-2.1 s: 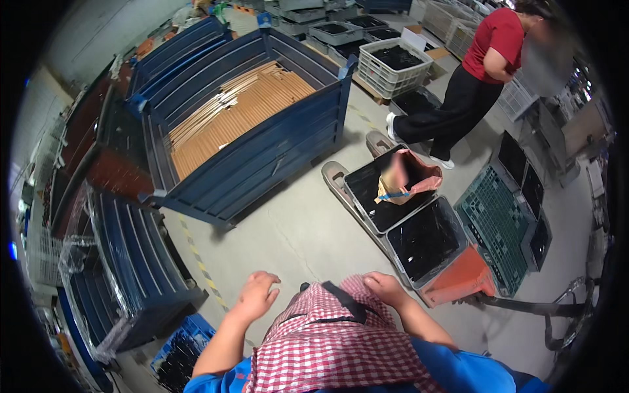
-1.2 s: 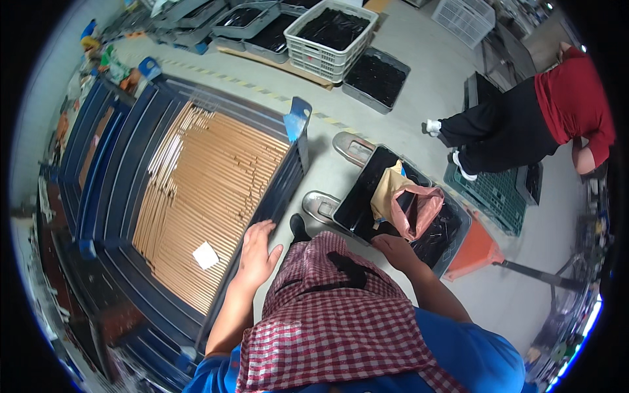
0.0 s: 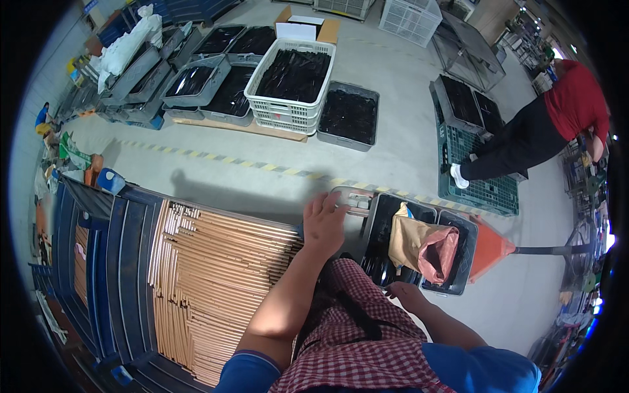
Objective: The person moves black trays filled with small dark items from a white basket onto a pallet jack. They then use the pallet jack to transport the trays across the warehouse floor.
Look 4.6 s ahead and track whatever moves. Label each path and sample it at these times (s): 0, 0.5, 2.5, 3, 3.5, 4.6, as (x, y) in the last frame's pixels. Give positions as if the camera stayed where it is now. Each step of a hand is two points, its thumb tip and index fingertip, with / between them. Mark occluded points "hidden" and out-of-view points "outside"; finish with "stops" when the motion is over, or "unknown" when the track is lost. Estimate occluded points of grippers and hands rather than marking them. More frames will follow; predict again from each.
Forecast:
left hand: (337, 219)/(345, 208) (332, 220)/(337, 212) (288, 91)/(291, 80) (307, 61)/(309, 49) (245, 53)/(234, 47) (248, 72)/(247, 72)
right hand: (393, 286)/(388, 291) (371, 282)/(371, 285) (374, 139)/(369, 145) (409, 192)/(406, 199) (411, 159)/(408, 174) (396, 189)/(387, 198)

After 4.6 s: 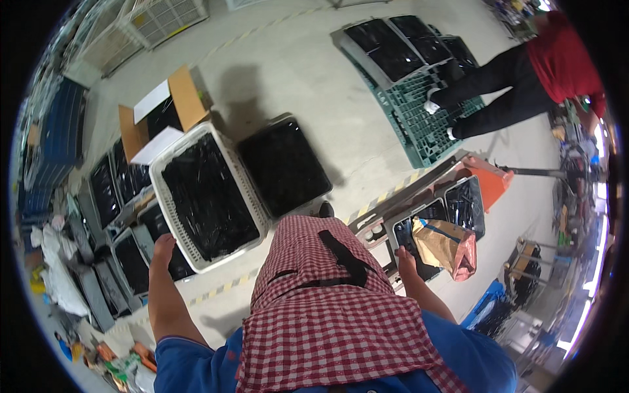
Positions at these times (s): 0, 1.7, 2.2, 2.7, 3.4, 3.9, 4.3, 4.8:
left hand: (169, 245)/(167, 242) (99, 242)/(91, 241) unknown
right hand: (399, 246)/(394, 251) (386, 222)/(385, 221) (379, 228)/(378, 227) (383, 221)/(382, 226) (384, 219)/(383, 218) (383, 218)/(384, 215) (384, 201)/(378, 211) (390, 195)/(386, 208)

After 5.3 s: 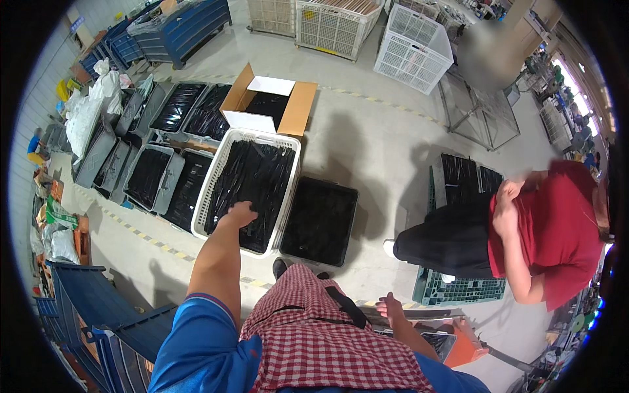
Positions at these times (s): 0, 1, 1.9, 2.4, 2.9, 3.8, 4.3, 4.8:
left hand: (261, 215)/(254, 204) (220, 218)/(220, 218) (221, 232)/(220, 230) (200, 236)/(195, 227) (234, 213)/(221, 195) (263, 244)/(270, 233) (303, 271)/(308, 259) (300, 264)/(303, 255)
right hand: (390, 293)/(379, 300) (384, 281)/(373, 290) (391, 281)/(380, 290) (387, 278)/(377, 289) (371, 266)/(364, 275) (293, 299)/(285, 303) (303, 304)/(291, 298) (306, 283)/(297, 276)

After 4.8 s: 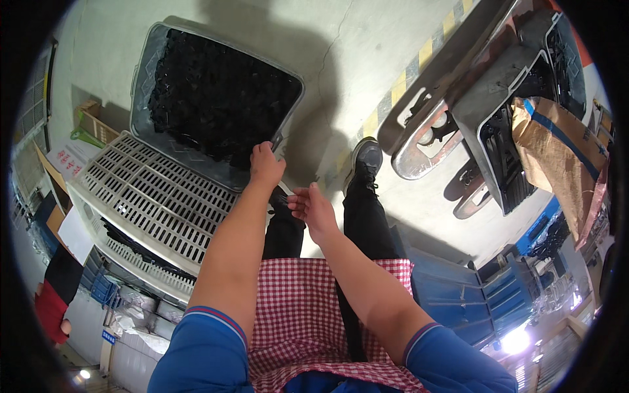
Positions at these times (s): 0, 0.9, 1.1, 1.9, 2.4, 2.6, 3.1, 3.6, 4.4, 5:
grey tray of small black pieces: (216, 103) (234, 95) (264, 99) (275, 103) (276, 108) (275, 109) (311, 123) (393, 251) hidden hidden
left hand: (281, 160)/(268, 146) (293, 133)/(281, 148) (332, 142)/(333, 147) (189, 94)/(174, 87) (184, 82)/(180, 89) (185, 85)/(181, 93) (200, 130)/(201, 138) (186, 257)/(185, 263) unknown
right hand: (314, 185)/(295, 192) (324, 150)/(306, 147) (348, 147)/(331, 144) (352, 141)/(348, 150) (353, 138)/(347, 150) (354, 136)/(351, 152) (405, 160)/(401, 174) (481, 275)/(471, 282) (551, 328)/(537, 337) (568, 278)/(563, 284)

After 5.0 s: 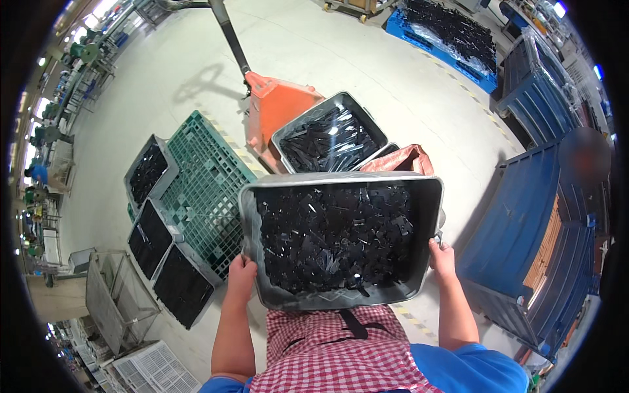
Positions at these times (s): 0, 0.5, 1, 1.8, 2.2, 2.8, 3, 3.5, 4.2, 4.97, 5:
grey tray of small black pieces: (339, 239) (345, 189) (338, 186) (346, 170) (347, 165) stops
left hand: (254, 264)/(251, 263) (278, 160)/(276, 164) (295, 146)/(292, 147) (288, 225)/(297, 199) (299, 235)/(322, 211) (275, 231)/(278, 229) (306, 265)/(308, 263) (306, 291)/(301, 290) (403, 274)/(393, 273) (325, 322)/(323, 322) (312, 320)/(312, 320)
right hand: (431, 240)/(431, 250) (416, 218)/(414, 228) (401, 195)/(393, 206) (391, 213)/(397, 214) (342, 355)/(339, 355) (286, 367)/(285, 365) outside/(313, 388) (362, 388)/(357, 382) (351, 387)/(344, 380) (427, 370)/(416, 368) (428, 366)/(417, 364)

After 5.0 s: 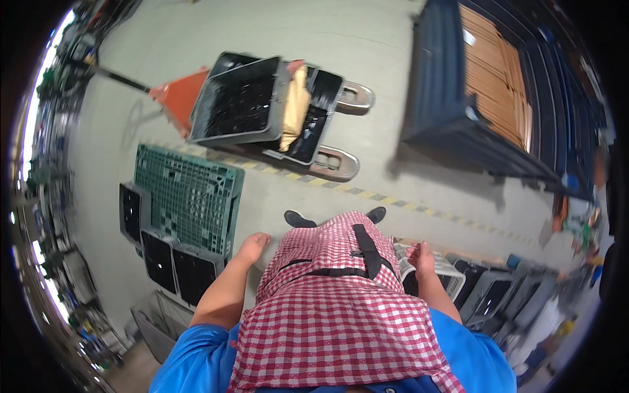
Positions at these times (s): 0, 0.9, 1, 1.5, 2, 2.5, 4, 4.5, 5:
orange pallet jack: (181, 98) (181, 98) (181, 98) (181, 98) (179, 110) (183, 92) (199, 97) (201, 72) (198, 66)
left hand: (265, 237)/(270, 239) (138, 216)/(142, 211) (119, 211)/(122, 207) (87, 204)/(90, 200) (60, 135)/(61, 130) (77, 50)/(75, 42) (84, 72)/(88, 66) (85, 51)/(91, 41) (93, 16)/(95, 6)
right hand: (425, 242)/(412, 245) (179, 117)/(185, 118) (145, 116)/(151, 117) (59, 96)/(64, 87) (64, 97)/(67, 78) (60, 98)/(63, 91) (97, 48)/(98, 50) (104, 28)/(104, 29) (117, 2)/(120, 2)

